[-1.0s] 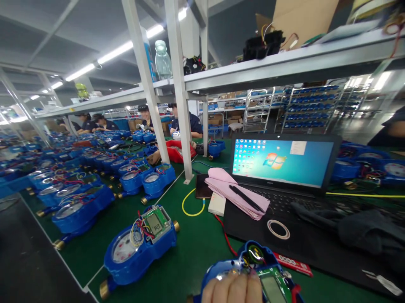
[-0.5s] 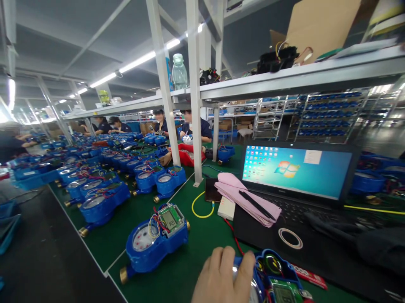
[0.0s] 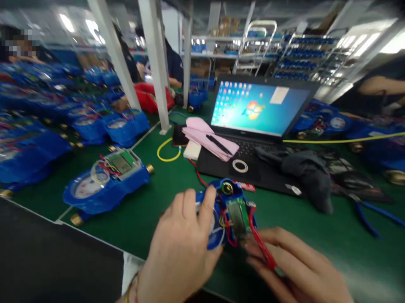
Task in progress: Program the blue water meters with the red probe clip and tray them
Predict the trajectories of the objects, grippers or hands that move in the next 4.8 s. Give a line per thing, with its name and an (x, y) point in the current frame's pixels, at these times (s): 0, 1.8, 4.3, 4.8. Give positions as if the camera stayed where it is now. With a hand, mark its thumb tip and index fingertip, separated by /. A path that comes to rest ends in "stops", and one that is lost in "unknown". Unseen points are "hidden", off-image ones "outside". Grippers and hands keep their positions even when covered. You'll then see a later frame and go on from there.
probe clip with red cable: (261, 249) (255, 242) hidden hidden
left hand: (208, 236)/(212, 190) (206, 226)/(211, 188) (229, 233)/(209, 190) (228, 233)/(210, 189)
right hand: (257, 261)/(245, 256) (253, 246)/(245, 245) unknown

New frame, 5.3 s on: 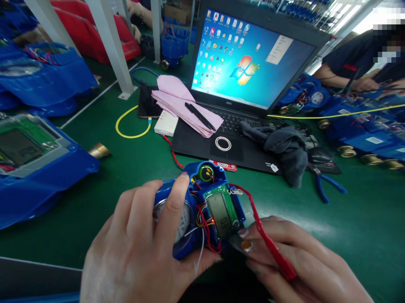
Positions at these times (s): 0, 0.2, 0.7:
probe clip with red cable: hidden (285, 230) (278, 216)
left hand: (201, 229)/(182, 181) (195, 225)/(183, 179) (193, 221)/(181, 177)

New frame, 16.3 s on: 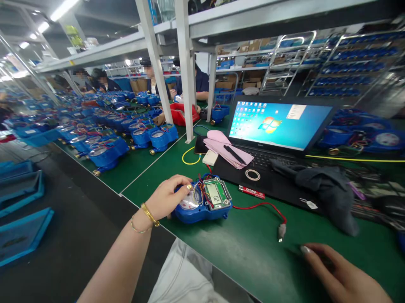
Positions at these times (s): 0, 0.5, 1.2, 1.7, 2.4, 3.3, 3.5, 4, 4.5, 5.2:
probe clip with red cable: (282, 231) (286, 231) (261, 219) (271, 222) (275, 219) (289, 187) (286, 193) (288, 200) (285, 197) (294, 203)
purple lighter: (358, 193) (358, 193) (358, 193) (358, 193) (358, 193) (358, 193) (358, 193) (332, 198) (310, 203) (313, 222)
left hand: (192, 188)/(192, 190) (180, 184)/(179, 186) (265, 231)/(260, 246) (262, 227)/(267, 241) (262, 226)/(253, 241) (289, 190)/(291, 186) (284, 196)/(286, 193) (283, 205)/(280, 197) (280, 200)/(281, 203) (290, 202)/(290, 209)
right hand: (298, 249)/(300, 252) (277, 223)/(287, 236) (267, 223)/(256, 219) (282, 223)/(263, 220) (274, 218)/(261, 221) (391, 216)/(390, 213) unknown

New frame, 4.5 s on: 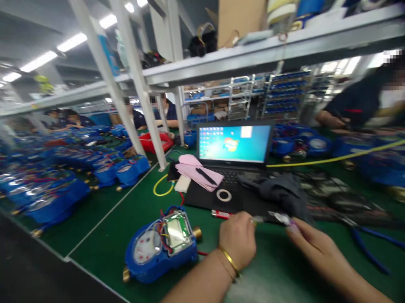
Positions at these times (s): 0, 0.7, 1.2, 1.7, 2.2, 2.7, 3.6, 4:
probe clip with red cable: (257, 220) (265, 225) (272, 229) (271, 228) (272, 229) (267, 224) (267, 224) (270, 226)
purple lighter: (285, 220) (293, 242) (289, 239) (287, 238) (286, 240) (309, 223) (292, 224) (288, 223)
dark grey cloth: (280, 190) (280, 190) (280, 190) (280, 190) (280, 190) (280, 190) (292, 200) (291, 200)
left hand: (253, 225)/(256, 227) (261, 226)/(264, 233) (265, 229)/(268, 235) (264, 227)/(267, 234) (264, 228)/(267, 234) (260, 226)/(264, 229) (263, 227)/(264, 227) (265, 230)/(267, 230)
right hand: (284, 227)/(289, 240) (286, 237)/(299, 250) (287, 238)/(298, 250) (287, 237)/(298, 251) (286, 238)/(298, 251) (292, 226)/(311, 231) (282, 225)/(285, 230) (279, 224)/(281, 226)

